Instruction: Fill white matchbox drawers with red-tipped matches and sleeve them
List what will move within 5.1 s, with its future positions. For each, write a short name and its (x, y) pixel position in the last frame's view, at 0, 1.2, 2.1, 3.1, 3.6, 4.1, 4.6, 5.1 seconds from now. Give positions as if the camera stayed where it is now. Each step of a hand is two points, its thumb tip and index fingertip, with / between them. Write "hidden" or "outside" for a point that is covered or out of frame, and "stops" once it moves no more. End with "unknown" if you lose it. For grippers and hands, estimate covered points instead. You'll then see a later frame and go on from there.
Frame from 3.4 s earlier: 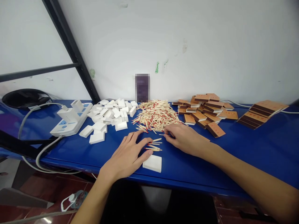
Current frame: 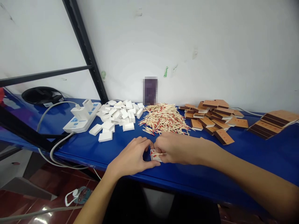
white matchbox drawer: (156, 156) (162, 153) (161, 151) (161, 152) (162, 155) (161, 155) (163, 161) (163, 162)
small bunch of red-tipped matches: (157, 154) (160, 151) (160, 152) (160, 152) (162, 157) (160, 157) (162, 162) (162, 164)
small bunch of red-tipped matches: hidden hidden hidden hidden hidden hidden (148, 132) (147, 138)
left hand: (160, 163)/(151, 154) (154, 153)/(153, 155) (157, 156)/(160, 153) (158, 155)/(160, 152) (158, 159)/(160, 157) (156, 160)/(160, 157) (157, 168)/(161, 158) (157, 169)/(160, 159)
right hand: (162, 157)/(170, 159) (161, 148)/(155, 152) (166, 147)/(161, 147) (161, 152)/(163, 154) (167, 138)/(164, 138) (150, 135)/(149, 133) (151, 132)/(141, 131) (151, 135)/(149, 140)

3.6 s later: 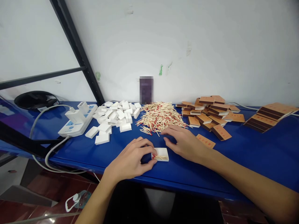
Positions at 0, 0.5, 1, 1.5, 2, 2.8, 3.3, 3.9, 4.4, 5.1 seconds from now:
white matchbox drawer: (160, 155) (159, 155) (161, 161) (161, 163) (161, 169) (161, 164) (163, 166) stops
small bunch of red-tipped matches: (160, 157) (158, 157) (160, 162) (160, 164) (160, 171) (161, 167) stops
small bunch of red-tipped matches: hidden hidden (145, 132) (145, 138) (146, 143) (158, 143) (158, 141) (158, 142) (159, 143) (159, 146)
left hand: (156, 159)/(158, 157) (154, 161)/(158, 157) (155, 169)/(159, 158) (156, 170)/(158, 160) (155, 176)/(155, 170) (154, 170)/(157, 169) (153, 153)/(155, 146) (154, 154)/(158, 144) (154, 153)/(157, 147) (152, 152)/(156, 143)
right hand: (164, 137)/(161, 138) (147, 135)/(146, 134) (148, 132)/(139, 132) (148, 135)/(146, 141) (154, 143)/(155, 145) (165, 144)/(166, 147) (165, 145)/(166, 148) (166, 147)/(164, 151) (167, 143)/(167, 146) (167, 144)/(168, 147)

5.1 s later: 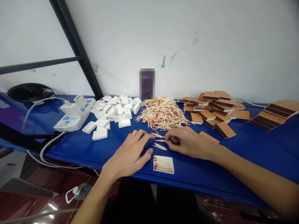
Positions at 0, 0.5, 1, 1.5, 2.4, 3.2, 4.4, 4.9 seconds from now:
left hand: (152, 149)/(157, 140) (153, 150)/(162, 142) (153, 150)/(159, 144) (155, 150)/(160, 142) (150, 145)/(152, 133) (152, 150)/(156, 139) (158, 143)/(155, 143) (155, 145)/(151, 146)
right hand: (168, 141)/(169, 144) (165, 143)/(167, 147) (168, 145)/(172, 149) (165, 138)/(162, 139) (164, 140)/(165, 143) (166, 141)/(165, 143) (162, 144)/(161, 144) (163, 142)/(157, 144)

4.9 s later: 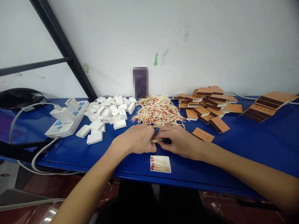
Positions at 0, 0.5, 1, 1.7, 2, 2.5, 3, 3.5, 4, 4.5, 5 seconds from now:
white matchbox drawer: (160, 164) (160, 164) (160, 164) (160, 162) (157, 157) stops
small bunch of red-tipped matches: (156, 141) (156, 140) (160, 156) (160, 162) (156, 158) (156, 156) (156, 156) (156, 156) hidden hidden hidden
left hand: (151, 146)/(148, 146) (149, 144)/(148, 147) (152, 158)/(150, 160) (158, 171)/(156, 158) (156, 166)/(153, 156) (156, 165)/(152, 157) (157, 165)/(150, 161) (156, 164)/(152, 154) (156, 165)/(153, 155) (159, 168)/(155, 153) (158, 166)/(155, 153)
right hand: (159, 142)/(154, 144) (160, 141)/(156, 144) (165, 156)/(160, 161) (170, 165)/(163, 169) (165, 171)/(164, 168) (159, 157)/(160, 161) (160, 156)/(164, 159) (162, 154)/(165, 160) (163, 140)/(169, 147) (171, 128)/(180, 133) (182, 123)/(183, 123)

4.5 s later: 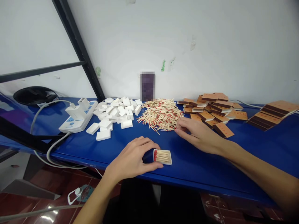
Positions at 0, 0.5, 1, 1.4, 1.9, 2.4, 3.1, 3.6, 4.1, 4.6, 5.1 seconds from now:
small bunch of red-tipped matches: hidden hidden (177, 128) (163, 137) (164, 138) (163, 138) (165, 139) (161, 140) (161, 141) (163, 144) (163, 144)
left hand: (163, 166)/(160, 152) (162, 164)/(160, 152) (162, 164)/(160, 152) (162, 166)/(160, 154) (164, 172)/(164, 148) (165, 170)/(163, 146) (163, 168)/(163, 148) (163, 168)/(163, 150) (163, 163)/(161, 148) (162, 163)/(161, 151) (160, 158)/(159, 146)
right hand: (176, 129)/(185, 135) (186, 126)/(187, 126) (176, 132)/(176, 129) (168, 140)/(165, 141) (172, 140)/(167, 139) (172, 143)/(164, 139) (175, 141)/(171, 144) (166, 145)/(159, 147) (167, 145)/(167, 147) (174, 140)/(170, 143) (170, 142)/(166, 142)

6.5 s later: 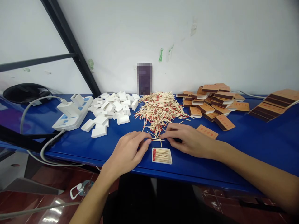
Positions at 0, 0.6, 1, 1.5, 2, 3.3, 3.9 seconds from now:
small bunch of red-tipped matches: (158, 139) (161, 141) (161, 142) (163, 141) (164, 141) (162, 143) (161, 146)
left hand: (150, 140)/(152, 141) (153, 145)/(157, 142) (153, 144)/(154, 141) (157, 152)/(161, 144) (155, 148)/(156, 141) (148, 143)/(154, 140) (149, 145)/(157, 141)
right hand: (169, 138)/(160, 141) (168, 138)/(166, 142) (166, 142)/(166, 143) (170, 140)/(165, 144) (167, 141)/(163, 144) (167, 144)/(165, 148) (167, 130)/(169, 132)

